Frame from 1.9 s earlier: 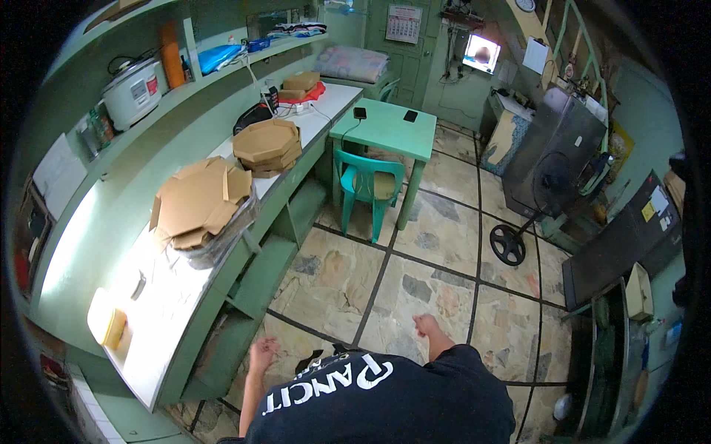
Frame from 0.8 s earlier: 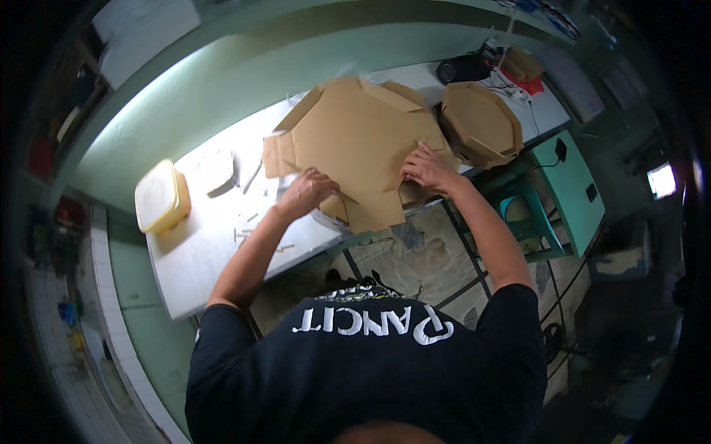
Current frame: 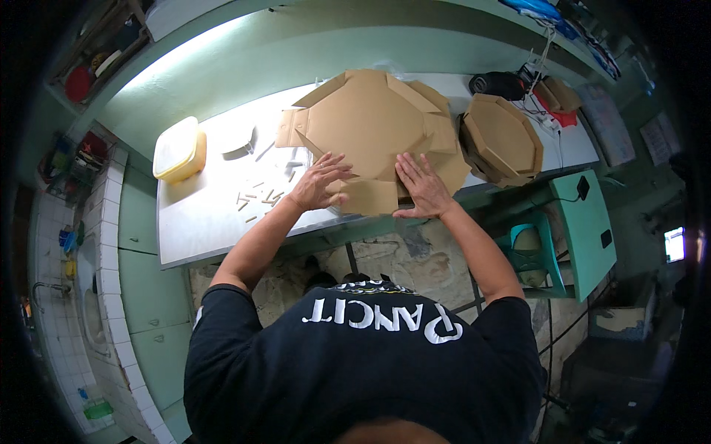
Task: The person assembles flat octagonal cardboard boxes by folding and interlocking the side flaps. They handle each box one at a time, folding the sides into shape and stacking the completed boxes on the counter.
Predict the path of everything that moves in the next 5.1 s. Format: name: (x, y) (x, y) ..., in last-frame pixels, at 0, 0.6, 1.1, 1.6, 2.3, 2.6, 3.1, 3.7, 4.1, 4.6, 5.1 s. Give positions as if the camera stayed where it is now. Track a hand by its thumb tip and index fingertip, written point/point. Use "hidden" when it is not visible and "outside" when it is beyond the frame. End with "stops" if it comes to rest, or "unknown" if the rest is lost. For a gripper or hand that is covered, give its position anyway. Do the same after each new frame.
octagonal brown cardboard box: (364, 128) (364, 124) (374, 83) (382, 109) (391, 139) (384, 139) (379, 141) (377, 134) (383, 128) (382, 133) (363, 99)
left hand: (344, 187)/(348, 177) (350, 172)/(350, 165) (349, 157)/(342, 149) (328, 160)/(328, 152) (309, 149)/(320, 146) (270, 173)/(263, 164) (353, 191)/(354, 181) (350, 213)/(356, 187) (351, 171)/(350, 167) (362, 190)/(360, 179) (339, 166)/(344, 168)
right hand: (394, 214)/(400, 163) (388, 164)/(391, 158) (392, 163)/(390, 160) (451, 166)/(492, 138) (449, 172)/(450, 166) (425, 167)/(422, 167) (419, 187)/(415, 178) (410, 211)/(406, 183) (399, 181)/(405, 172) (399, 191)/(397, 182) (368, 192)/(365, 179)

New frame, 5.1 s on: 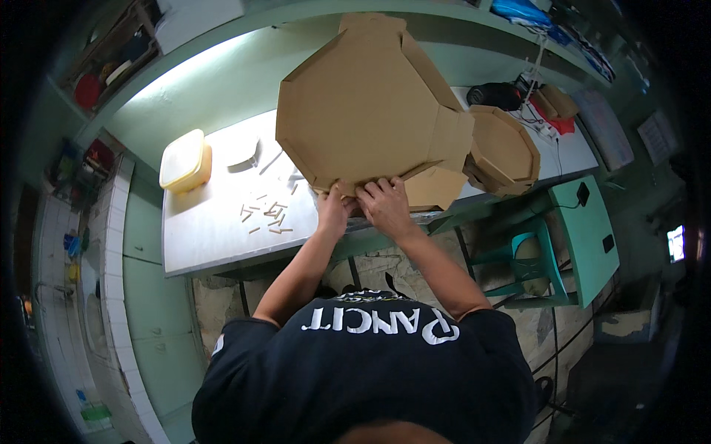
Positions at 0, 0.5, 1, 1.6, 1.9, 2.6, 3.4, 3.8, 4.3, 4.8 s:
octagonal brown cardboard box: (361, 113) (386, 136) (384, 164) (379, 163) (376, 154) (375, 150) (375, 149) (390, 104) (385, 130) (398, 150)
left hand: (339, 178)/(344, 180) (326, 180)/(326, 171) (306, 171)/(315, 171) (330, 210)/(332, 185) (349, 202)/(352, 195) (353, 204)/(354, 200) (365, 203)/(363, 192) (364, 191)/(352, 184) (328, 171)/(326, 163) (320, 160)/(332, 164)
right hand: (367, 203)/(363, 190) (455, 187)/(453, 179) (439, 198)/(439, 191) (434, 213)/(434, 200) (415, 200)/(410, 190) (403, 221)/(404, 190) (400, 204)/(398, 194) (400, 188)/(399, 182) (456, 184)/(489, 146) (450, 186)/(459, 174)

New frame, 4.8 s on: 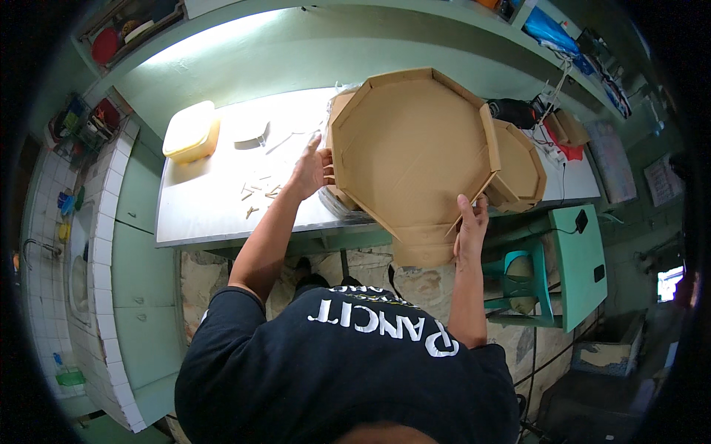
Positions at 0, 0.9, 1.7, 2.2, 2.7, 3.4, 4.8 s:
octagonal brown cardboard box: (413, 150) (391, 140) (379, 157) (393, 154) (402, 149) (409, 143) (402, 113)
left hand: (332, 148)/(343, 154) (328, 149)/(324, 148) (303, 135)/(317, 143) (301, 143)/(296, 144) (364, 198)/(366, 192) (359, 189)/(358, 184) (340, 157)/(340, 148)
right hand: (461, 194)/(470, 183) (426, 216)/(450, 194) (430, 197)/(432, 191) (436, 194)/(436, 189) (420, 199)/(417, 187) (412, 202)/(420, 187) (464, 186)/(520, 162)

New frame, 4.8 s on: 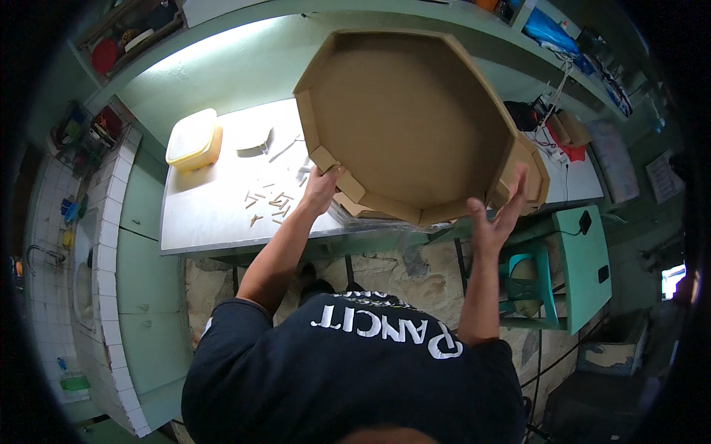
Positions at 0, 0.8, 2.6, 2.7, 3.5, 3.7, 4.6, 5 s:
octagonal brown cardboard box: (403, 124) (431, 163) (533, 169) stops
octagonal brown cardboard box: hidden hidden (404, 141) (407, 114) (400, 125) (417, 107) (414, 113) (387, 136)
left hand: (343, 165)/(343, 156) (343, 165)/(350, 167) (318, 128)/(321, 127) (282, 105)/(312, 108) (318, 103)/(325, 98) (360, 100)/(348, 93) (345, 113)/(344, 101) (362, 136)/(352, 129)
right hand: (467, 194)/(523, 168) (485, 207)/(472, 203) (485, 147)/(476, 127) (497, 113)/(497, 100) (487, 141)/(484, 132) (492, 119)/(518, 114) (509, 119)/(508, 109) (443, 149)/(442, 127)

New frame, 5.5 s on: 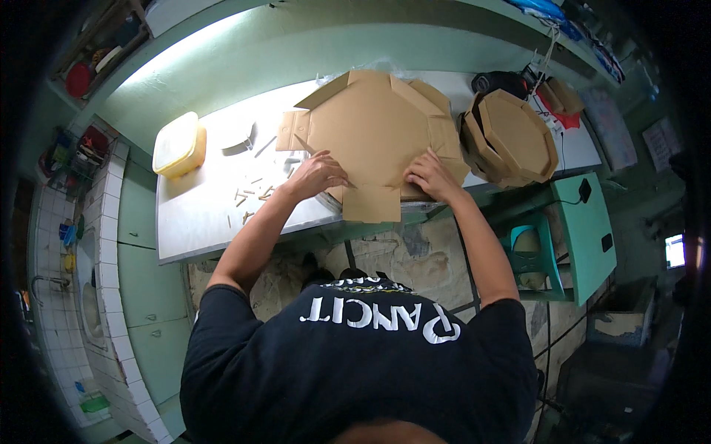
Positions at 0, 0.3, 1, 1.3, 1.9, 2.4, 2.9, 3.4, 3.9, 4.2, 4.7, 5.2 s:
octagonal brown cardboard box: (369, 131) (368, 131) (368, 129) (367, 129) (377, 87) (379, 106) (398, 122) (388, 129) (374, 147) (385, 138) (378, 141) (377, 136)
left hand: (345, 185)/(344, 180) (349, 183)/(346, 178) (345, 174)/(344, 172) (354, 176)/(351, 170) (347, 167)/(337, 169) (313, 154)/(315, 147) (315, 145)/(316, 144) (311, 147)/(308, 144) (282, 129)/(300, 141) (265, 156)/(262, 158) (349, 191)/(354, 178) (355, 187)/(353, 182)
right hand: (409, 178)/(409, 177) (403, 182)/(399, 171) (398, 174)/(404, 167) (390, 173)/(395, 167) (384, 173)/(381, 167) (462, 147)/(474, 127) (459, 173)/(457, 165) (440, 187)/(442, 176) (429, 190)/(431, 179) (427, 175)/(425, 174) (423, 191)/(419, 181) (406, 186)/(410, 180)

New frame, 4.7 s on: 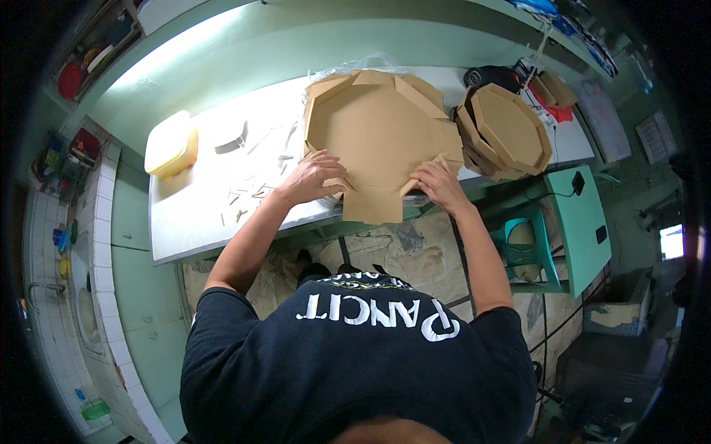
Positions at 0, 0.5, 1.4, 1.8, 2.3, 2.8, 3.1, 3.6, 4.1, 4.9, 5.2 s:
octagonal brown cardboard box: (371, 135) (370, 131) (371, 124) (370, 127) (386, 91) (360, 83) (390, 107) (381, 119) (374, 126) (367, 132) (366, 132)
left hand: (343, 186)/(347, 173) (349, 182)/(347, 177) (350, 166)/(348, 164) (356, 189)/(353, 174) (344, 150)/(331, 137) (309, 144)/(310, 137) (315, 141)/(316, 134) (272, 119)/(293, 123) (267, 155)/(258, 160) (343, 182)/(341, 174) (349, 184)/(347, 177)
right hand: (417, 184)/(412, 174) (400, 180)/(404, 174) (393, 170)/(399, 166) (393, 190)/(396, 175) (392, 166)/(393, 162) (409, 169)/(438, 136) (461, 156)/(459, 147) (453, 171)/(455, 158) (424, 163)/(419, 161) (401, 172)/(401, 168) (404, 197)/(401, 171)

